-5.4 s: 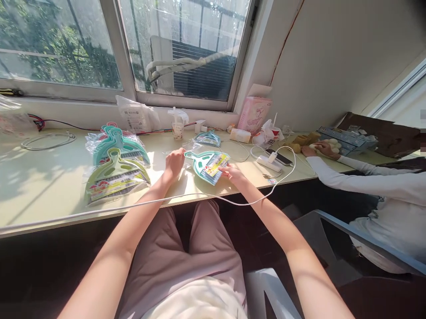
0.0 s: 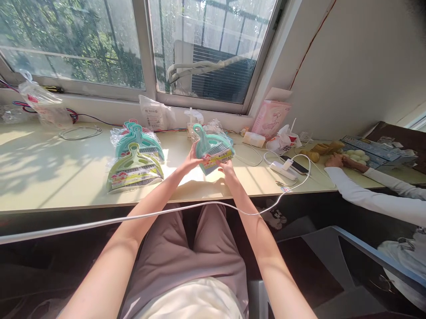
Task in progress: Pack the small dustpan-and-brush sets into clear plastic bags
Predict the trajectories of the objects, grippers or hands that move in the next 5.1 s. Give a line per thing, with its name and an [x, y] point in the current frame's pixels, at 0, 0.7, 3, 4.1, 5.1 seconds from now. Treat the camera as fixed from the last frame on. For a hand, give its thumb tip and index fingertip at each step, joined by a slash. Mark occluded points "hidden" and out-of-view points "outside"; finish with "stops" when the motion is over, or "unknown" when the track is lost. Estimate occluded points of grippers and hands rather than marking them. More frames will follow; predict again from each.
teal dustpan-and-brush set: [214, 151] [220, 147] [219, 143] [221, 133] [236, 145]
clear plastic bag: [210, 140] [212, 139] [217, 139] [218, 129] [231, 139]
left hand: [210, 159]/[203, 138] [217, 159]/[206, 138] [228, 154]/[235, 159] [235, 138]/[241, 136] [229, 141]/[224, 130]
right hand: [215, 160]/[221, 159] [222, 159]/[226, 154] [224, 154]/[232, 153] [227, 145]/[238, 140] [237, 155]/[245, 150]

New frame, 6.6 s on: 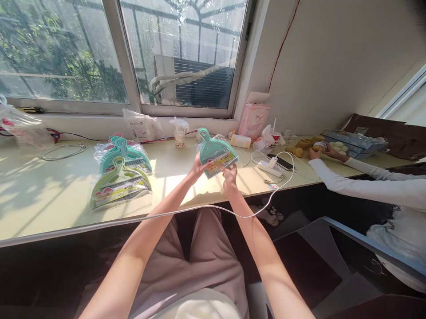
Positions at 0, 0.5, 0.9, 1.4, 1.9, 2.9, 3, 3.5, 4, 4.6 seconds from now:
teal dustpan-and-brush set: [216, 154] [217, 154] [196, 154] [201, 169] [205, 165] [212, 163] [210, 163] [191, 159] [160, 153] [162, 155]
clear plastic bag: [216, 152] [216, 153] [196, 154] [201, 169] [205, 165] [212, 163] [210, 163] [191, 159] [160, 153] [162, 155]
teal dustpan: hidden hidden [205, 146] [205, 146] [205, 146] [205, 146] [205, 146] [205, 146] [205, 141] [201, 158]
small teal brush: hidden hidden hidden hidden hidden hidden hidden hidden [206, 145] [206, 162]
right hand: [218, 164]/[227, 159] [218, 167]/[227, 162] [218, 172]/[216, 159] [217, 174]/[218, 178] [219, 167]/[216, 167] [225, 167]/[226, 163] [224, 168]/[225, 164] [202, 165]/[204, 159] [210, 153]/[211, 146] [219, 170]/[217, 170]

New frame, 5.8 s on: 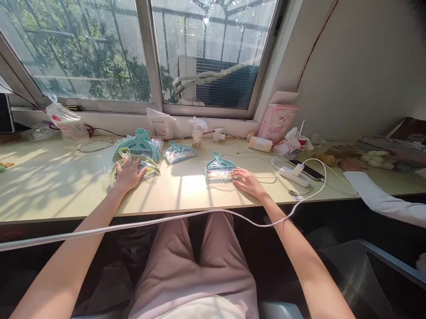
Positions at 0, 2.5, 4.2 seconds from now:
teal dustpan: [220, 170] [210, 152] [205, 168]
small teal brush: [220, 171] [213, 153] [209, 169]
clear plastic bag: [220, 173] [208, 145] [167, 147]
yellow label card: [220, 177] [213, 162] [246, 175]
bagged lime-green dustpan set: [135, 168] [156, 183] [156, 183]
left hand: [145, 168]/[139, 160] [201, 152]/[206, 150] [207, 158]/[208, 154]
right hand: [234, 180]/[232, 178] [220, 165]/[224, 167] [205, 158]/[208, 159]

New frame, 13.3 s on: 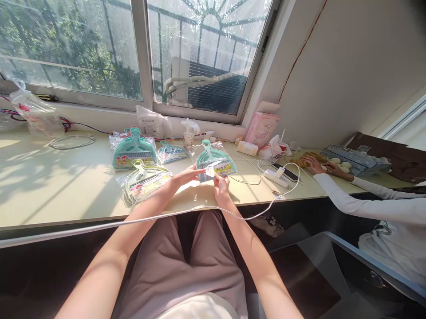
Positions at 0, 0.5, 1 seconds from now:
left hand: [210, 168]/[211, 168] [206, 170]/[203, 156] [210, 178]/[216, 179]

